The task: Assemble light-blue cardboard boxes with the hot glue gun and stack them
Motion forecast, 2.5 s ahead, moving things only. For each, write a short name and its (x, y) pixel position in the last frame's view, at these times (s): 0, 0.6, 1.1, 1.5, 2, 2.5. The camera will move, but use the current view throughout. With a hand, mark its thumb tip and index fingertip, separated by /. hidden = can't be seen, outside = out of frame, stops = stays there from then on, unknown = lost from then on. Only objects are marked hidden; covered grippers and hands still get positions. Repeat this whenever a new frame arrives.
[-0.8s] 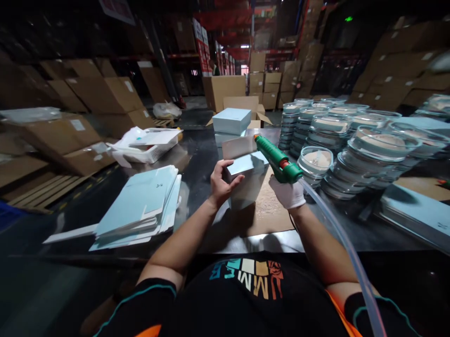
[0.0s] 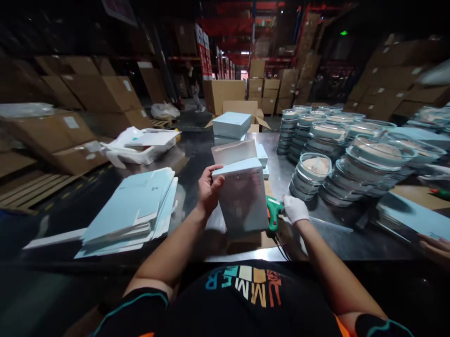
green hot glue gun: (274, 212) (268, 226) stops
light-blue cardboard box: (241, 192) (246, 203) (243, 203) (245, 206) (238, 206) hidden
left hand: (224, 176)/(221, 168) (233, 203)/(227, 189) (236, 206)/(243, 201) (242, 211)/(247, 201) (234, 214)/(244, 196) unknown
right hand: (277, 184)/(276, 192) (256, 208)/(260, 181) (262, 209)/(253, 196) (262, 207)/(251, 200) (241, 222)/(248, 182) (312, 176)/(312, 171)

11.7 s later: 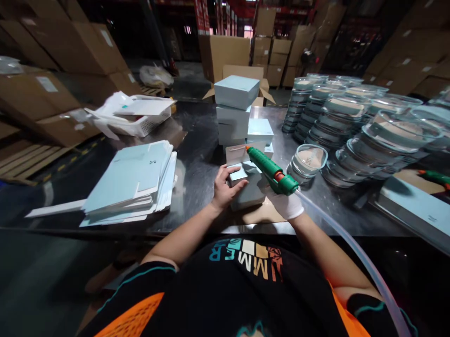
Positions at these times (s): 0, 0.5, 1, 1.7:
green hot glue gun: (272, 172) (293, 169) (278, 188) (271, 200)
left hand: (246, 181)/(239, 170) (242, 182)/(234, 170) (234, 180)/(230, 171) (238, 184)/(234, 173)
right hand: (262, 183)/(263, 180) (280, 180)/(281, 179) (278, 175)/(282, 183) (259, 188)/(260, 177)

